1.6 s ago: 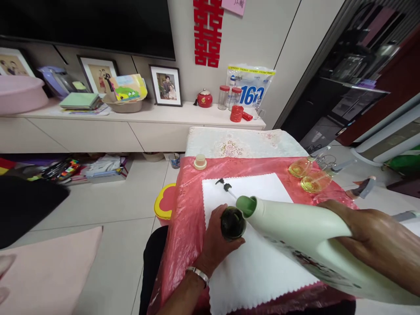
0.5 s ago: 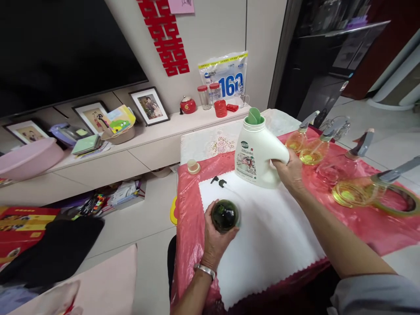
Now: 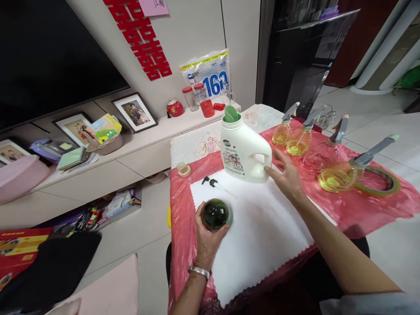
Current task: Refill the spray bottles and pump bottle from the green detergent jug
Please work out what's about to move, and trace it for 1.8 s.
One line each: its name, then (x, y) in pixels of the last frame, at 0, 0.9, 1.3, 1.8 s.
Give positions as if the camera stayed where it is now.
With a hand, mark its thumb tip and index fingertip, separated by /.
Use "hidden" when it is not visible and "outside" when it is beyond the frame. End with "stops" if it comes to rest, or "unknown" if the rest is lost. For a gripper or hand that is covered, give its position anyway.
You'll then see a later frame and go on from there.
black pump head with tube: (211, 182) (208, 182) (224, 172) (224, 175)
right hand: (266, 167)/(272, 152) (206, 186)/(209, 179) (218, 174)/(218, 171) (218, 186)/(215, 169)

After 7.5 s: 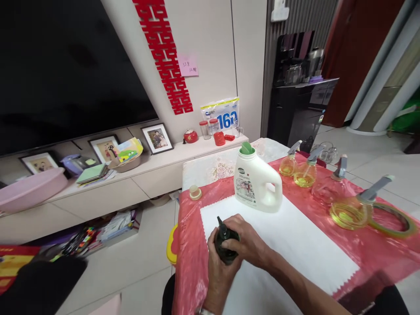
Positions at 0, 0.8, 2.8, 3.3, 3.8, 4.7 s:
pale green detergent jug: (255, 180) (255, 180) (255, 180) (255, 180) (255, 180) (250, 193)
dark green pump bottle: (226, 246) (234, 234) (306, 205) (307, 198) stops
black pump head with tube: (223, 231) (237, 218) (318, 190) (318, 185) stops
left hand: (237, 249)/(215, 232) (239, 252)/(217, 229) (233, 246)/(225, 233) stops
right hand: (224, 245)/(222, 239) (229, 238)/(236, 225) (300, 205)/(313, 192) (297, 200)/(318, 187) (294, 213)/(307, 197) (263, 179)/(265, 173)

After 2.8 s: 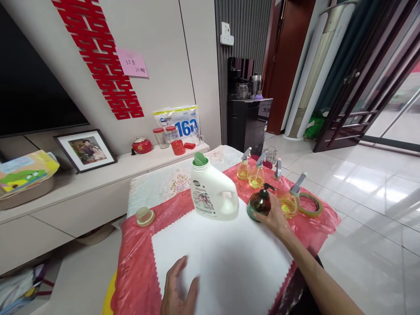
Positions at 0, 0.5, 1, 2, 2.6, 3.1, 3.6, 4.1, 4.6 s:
pale green detergent jug: (211, 190) (211, 190) (211, 190) (206, 208) stops
right hand: (254, 207)/(263, 192) (252, 203)/(266, 187) (249, 217)/(258, 199) (221, 188)/(224, 182) (232, 213)/(235, 203) (233, 261)/(230, 246) (230, 292)/(236, 250) (233, 282)/(226, 246) (234, 284)/(227, 247)

